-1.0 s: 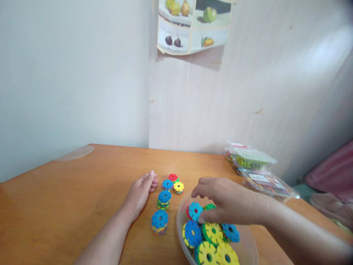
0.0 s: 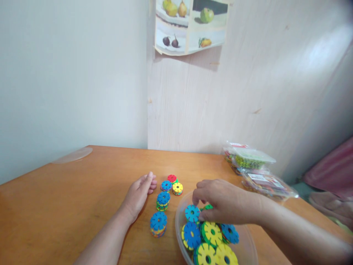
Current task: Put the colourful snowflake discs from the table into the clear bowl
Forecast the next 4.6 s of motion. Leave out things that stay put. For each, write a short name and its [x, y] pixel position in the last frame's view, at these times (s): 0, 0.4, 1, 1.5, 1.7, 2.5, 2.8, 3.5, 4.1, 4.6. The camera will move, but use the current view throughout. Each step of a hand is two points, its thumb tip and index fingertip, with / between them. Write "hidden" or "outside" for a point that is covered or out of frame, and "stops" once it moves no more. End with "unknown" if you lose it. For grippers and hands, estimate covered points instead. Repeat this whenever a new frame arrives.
yellow snowflake disc: [178, 188] [178, 188] [178, 187] [178, 188] [179, 187] [195, 201] [194, 210] [193, 211] [192, 211] [193, 214]
right hand: [203, 216]/[198, 209] [193, 185]/[188, 183] [180, 192]/[179, 183] [183, 197]/[178, 182] [182, 194]/[179, 184] [198, 194]/[200, 196] [204, 198]/[203, 199] [202, 218]/[196, 210] [198, 222]/[197, 213] [193, 184]/[191, 184]

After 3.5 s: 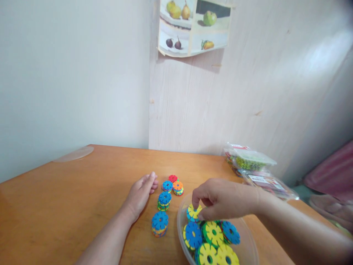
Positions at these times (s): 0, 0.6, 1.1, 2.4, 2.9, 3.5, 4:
orange snowflake disc: [178, 185] [178, 185] [178, 185] [192, 235] stops
right hand: [204, 218]/[197, 210] [199, 222]/[198, 213] [194, 184]/[192, 184] [204, 246]/[189, 223] [193, 236]/[187, 229] [191, 187]/[188, 189] [176, 182]/[172, 175]

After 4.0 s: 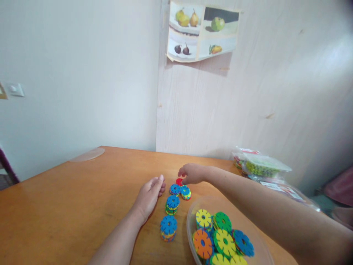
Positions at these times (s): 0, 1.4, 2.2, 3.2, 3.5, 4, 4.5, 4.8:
red snowflake disc: [180, 181] [203, 218] [203, 218] hidden hidden hidden hidden hidden
light orange snowflake disc: hidden [180, 182] [179, 181] [203, 218] stops
small blue snowflake disc: [185, 191] [185, 191] [185, 191] [185, 191] [185, 191] [184, 190] [193, 184] [187, 187]
right hand: [183, 186]/[180, 178] [205, 195]/[200, 191] [180, 187]/[179, 181] [213, 210]/[204, 202] [199, 187]/[195, 184] [187, 200]/[185, 188] [196, 193]/[193, 183] [189, 196]/[186, 185]

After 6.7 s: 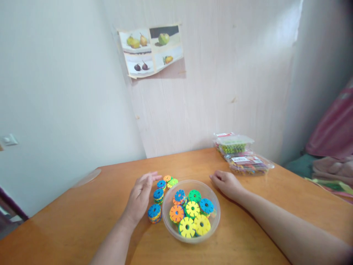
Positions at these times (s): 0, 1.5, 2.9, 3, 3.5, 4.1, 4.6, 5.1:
blue snowflake disc: [162, 184] [162, 184] [162, 184] [162, 184] [162, 184] [163, 184] [163, 184] [161, 174]
left hand: [152, 179]/[161, 179] [185, 195]/[188, 199] [164, 185]/[169, 184] [160, 182]/[163, 181] [163, 187]/[164, 182] [162, 187]/[163, 183] [162, 187]/[164, 184] [163, 180]/[164, 175]

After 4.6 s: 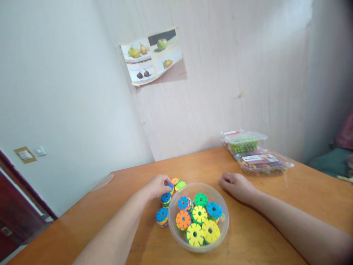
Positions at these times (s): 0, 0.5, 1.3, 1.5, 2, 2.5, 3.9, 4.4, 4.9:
blue snowflake disc: [170, 187] [168, 177] [183, 216] [184, 216] [186, 219] stops
purple snowflake disc: hidden [170, 187] [170, 187] [170, 187] [170, 187] [170, 187] [170, 185] [179, 175] [202, 199]
left hand: [170, 190]/[171, 187] [169, 183]/[170, 178] [176, 217]/[186, 222] [176, 223]/[188, 230] [179, 226]/[188, 236] [175, 208]/[180, 215] [171, 191]/[173, 187] [180, 181]/[182, 175] [195, 190]/[196, 184]

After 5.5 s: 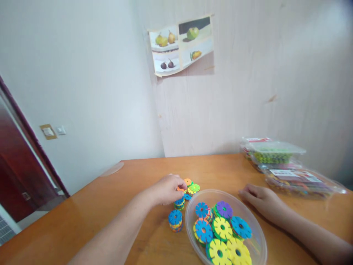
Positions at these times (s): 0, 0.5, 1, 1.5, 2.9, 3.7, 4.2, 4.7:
small blue snowflake disc: [188, 197] [190, 198] [192, 191] [201, 199] [198, 209] hidden hidden hidden
light orange snowflake disc: [180, 189] hidden hidden hidden [181, 187] [199, 210] stops
left hand: [183, 195]/[189, 194] [197, 205]/[188, 202] [190, 187]/[188, 190] [200, 193]/[199, 195] [181, 189]/[184, 186] [198, 202]/[203, 191] [181, 195]/[182, 189] [179, 202]/[181, 195]

